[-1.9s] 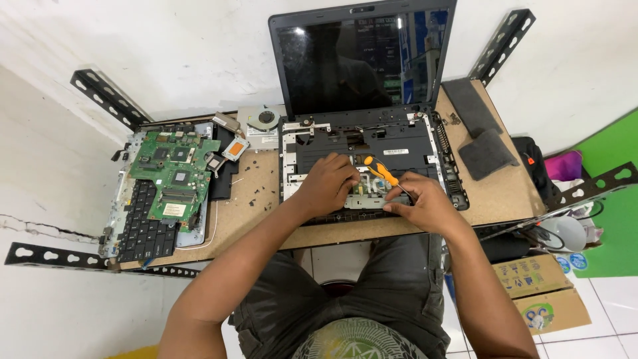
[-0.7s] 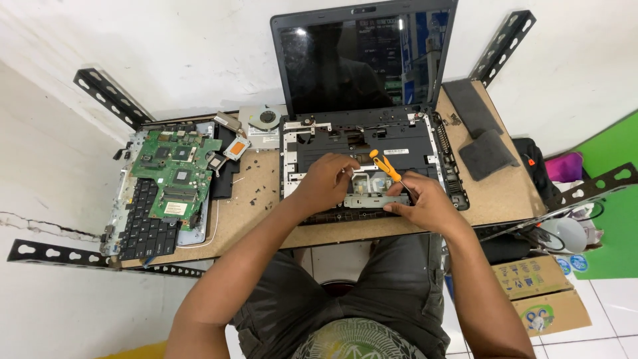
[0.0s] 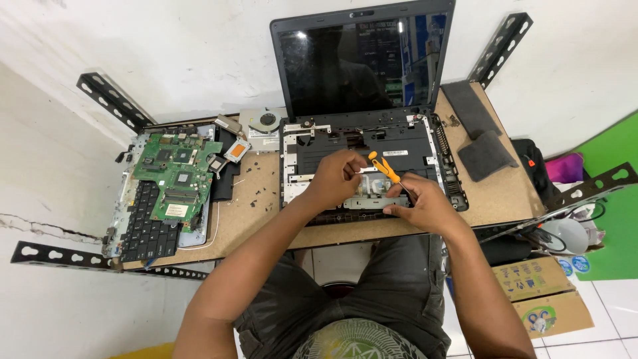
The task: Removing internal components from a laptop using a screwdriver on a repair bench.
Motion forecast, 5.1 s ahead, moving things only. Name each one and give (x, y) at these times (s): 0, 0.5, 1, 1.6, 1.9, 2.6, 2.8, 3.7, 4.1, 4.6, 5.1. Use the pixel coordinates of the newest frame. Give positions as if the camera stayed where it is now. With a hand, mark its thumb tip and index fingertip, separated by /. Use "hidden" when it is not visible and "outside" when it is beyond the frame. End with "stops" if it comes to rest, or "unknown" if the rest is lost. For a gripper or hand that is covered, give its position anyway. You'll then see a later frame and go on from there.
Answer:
orange-handled screwdriver: (392, 175) (393, 174) (403, 163) (408, 158) stops
left hand: (360, 176)/(365, 166) (367, 169)/(369, 161) (389, 169)/(387, 163) (381, 201)/(380, 185) (372, 216)/(373, 197) (375, 186)/(377, 191) (375, 185)/(377, 192) (376, 194)/(377, 192) (375, 191)/(377, 191) (377, 184)/(375, 186) (379, 184)/(376, 186)
right hand: (388, 213)/(388, 198) (388, 213)/(390, 198) (388, 200)/(398, 187) (399, 186)/(399, 185) stops

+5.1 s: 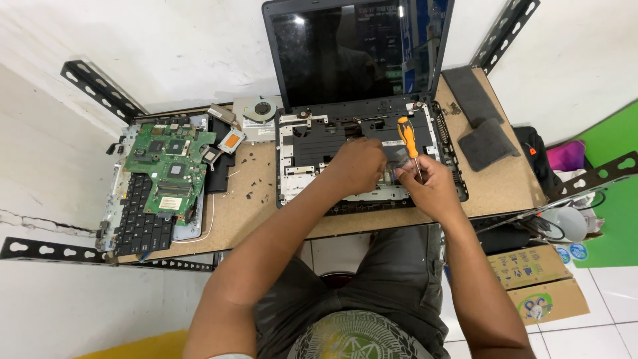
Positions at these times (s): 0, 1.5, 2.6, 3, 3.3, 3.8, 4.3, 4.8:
left hand: (379, 174)/(376, 175) (382, 176)/(376, 158) (383, 173)/(399, 140) stops

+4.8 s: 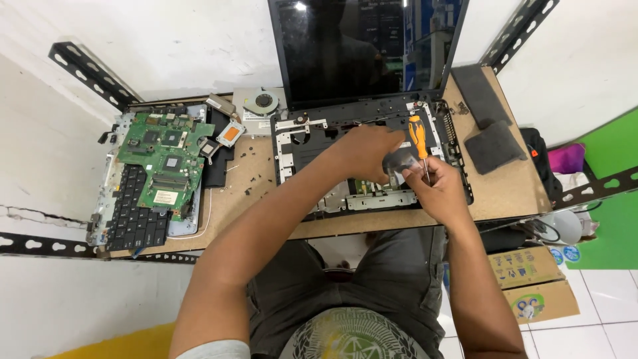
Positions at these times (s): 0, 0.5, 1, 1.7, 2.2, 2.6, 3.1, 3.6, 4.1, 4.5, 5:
left hand: (386, 178)/(407, 139) (384, 178)/(397, 146) (387, 182)/(395, 148) (386, 180)/(403, 142) (388, 183)/(409, 144) (387, 181)/(409, 143) (388, 182)/(407, 146) (388, 184)/(405, 148) (387, 177)/(404, 141) (385, 173)/(388, 153) (381, 179)/(376, 177)

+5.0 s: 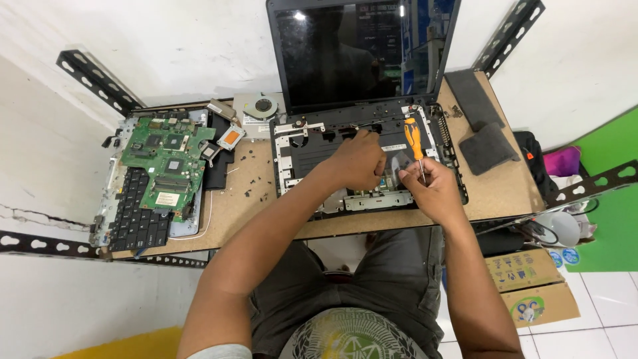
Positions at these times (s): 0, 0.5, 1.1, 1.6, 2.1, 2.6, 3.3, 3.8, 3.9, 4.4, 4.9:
left hand: (377, 180)/(372, 178) (376, 180)/(372, 182) (377, 180)/(373, 180) (384, 191)/(378, 191) (382, 189)/(380, 189) (382, 189)/(379, 191) (380, 181)/(380, 188) (376, 177)/(376, 180) stops

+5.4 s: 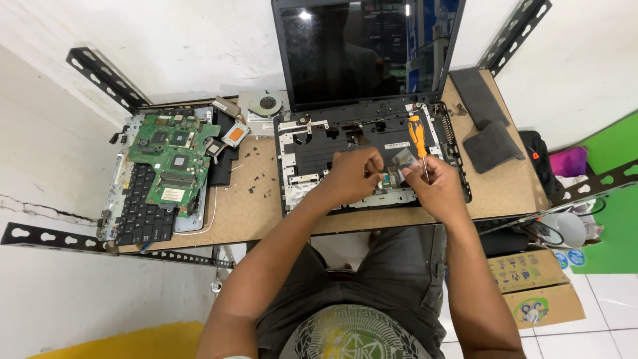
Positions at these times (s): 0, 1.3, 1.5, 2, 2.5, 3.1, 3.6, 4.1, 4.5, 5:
left hand: (378, 176)/(381, 172) (372, 207)/(365, 192) (369, 206)/(362, 191) (367, 197)/(355, 184) (370, 209)/(367, 193) (360, 170)/(367, 171) (367, 174)/(366, 174) stops

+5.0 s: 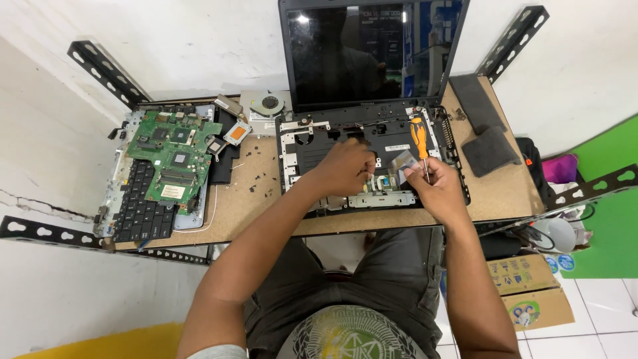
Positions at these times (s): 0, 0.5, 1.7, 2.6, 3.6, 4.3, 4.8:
orange-handled screwdriver: (422, 148) (422, 147) (422, 147) (423, 147) (423, 148) (417, 147) (387, 151)
metal touchpad button bracket with ribbon cables: (382, 199) (382, 199) (382, 199) (382, 199) (384, 197) (345, 125) (355, 117)
translucent plastic film flap: (404, 163) (403, 162) (403, 163) (404, 162) (405, 162) (378, 184) (378, 184)
left hand: (370, 177)/(366, 176) (370, 178)/(365, 176) (368, 177)/(363, 177) (362, 180)/(359, 176) (370, 215)/(368, 191) (333, 136)/(325, 120) (343, 121)/(342, 112)
right hand: (409, 170)/(413, 176) (409, 170)/(413, 176) (409, 172)/(413, 176) (408, 172)/(413, 176) (410, 173)/(413, 177) (408, 170)/(408, 168) (403, 170)/(398, 165)

